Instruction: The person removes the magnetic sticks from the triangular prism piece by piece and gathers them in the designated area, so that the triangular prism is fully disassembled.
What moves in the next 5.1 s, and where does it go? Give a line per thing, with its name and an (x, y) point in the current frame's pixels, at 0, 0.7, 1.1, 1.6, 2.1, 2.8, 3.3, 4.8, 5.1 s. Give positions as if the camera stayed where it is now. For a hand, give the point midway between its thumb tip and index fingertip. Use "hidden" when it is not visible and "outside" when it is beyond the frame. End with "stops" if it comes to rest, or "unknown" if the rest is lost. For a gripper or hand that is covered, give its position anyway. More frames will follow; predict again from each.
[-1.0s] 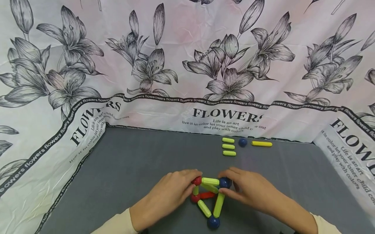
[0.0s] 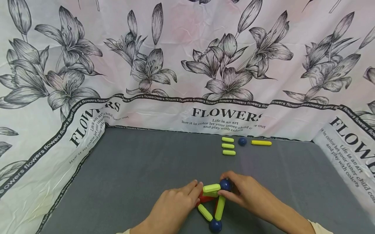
dark blue magnetic ball: (226, 185) (225, 186) (225, 187) (229, 187) (235, 179) (249, 157) (246, 150) stops
right hand: (221, 186) (220, 186) (218, 189) (220, 189) (228, 181) (246, 157) (246, 151) (231, 167) (219, 180)

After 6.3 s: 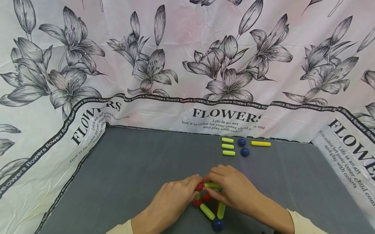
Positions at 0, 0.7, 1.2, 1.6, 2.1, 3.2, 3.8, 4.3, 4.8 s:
short lime green magnetic stick: (212, 185) hidden hidden (229, 185) (232, 165) (230, 159) stops
short light blue magnetic stick: hidden (223, 186) (225, 195) (226, 200) stops
right hand: (207, 186) (226, 181) (228, 188) (226, 185) (231, 166) (230, 161) (232, 161) (228, 169) (227, 204)

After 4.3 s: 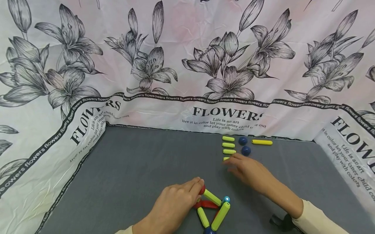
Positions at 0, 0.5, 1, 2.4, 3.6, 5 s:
short light blue magnetic stick: (226, 200) (226, 200) (226, 200) (233, 189) (235, 168) (231, 167)
right hand: (229, 168) (228, 204) (225, 205) (231, 194) (238, 170) (233, 169)

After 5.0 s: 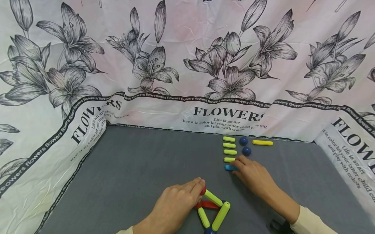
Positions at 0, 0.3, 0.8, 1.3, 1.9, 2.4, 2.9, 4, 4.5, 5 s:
long lime green magnetic stick: (221, 216) (221, 216) (221, 218) (217, 230) (216, 228) (215, 230) (216, 232) (242, 197) (259, 173) (267, 156)
right hand: (234, 169) (230, 182) (228, 208) (218, 227) outside outside outside (243, 196) (262, 175) (271, 158)

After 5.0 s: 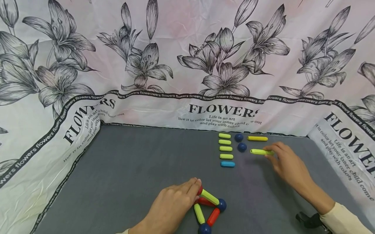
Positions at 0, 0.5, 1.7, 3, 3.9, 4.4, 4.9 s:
magnetic stick and ball structure: (208, 209) (207, 210) (207, 209) (205, 210) (201, 216) stops
left hand: (203, 191) (202, 191) (203, 192) (200, 198) (205, 199) (200, 201) (200, 201)
right hand: (266, 153) (266, 146) (264, 146) (223, 210) (202, 192) stops

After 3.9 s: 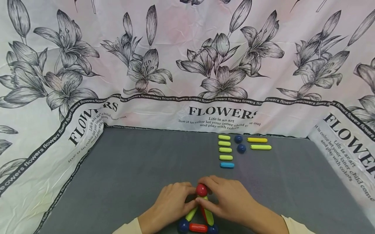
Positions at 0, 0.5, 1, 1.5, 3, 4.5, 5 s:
magnetic stick and ball structure: (199, 215) (198, 216) (199, 216) (201, 216) (202, 217) (208, 214) (208, 214)
red magnetic ball: (202, 190) (200, 190) (200, 190) (199, 189) (202, 187) (247, 159) (243, 157)
left hand: (204, 198) (199, 201) (199, 200) (196, 201) (202, 199) (206, 196) (205, 197)
right hand: (200, 191) (200, 192) (201, 193) (198, 190) (198, 193) (246, 159) (245, 157)

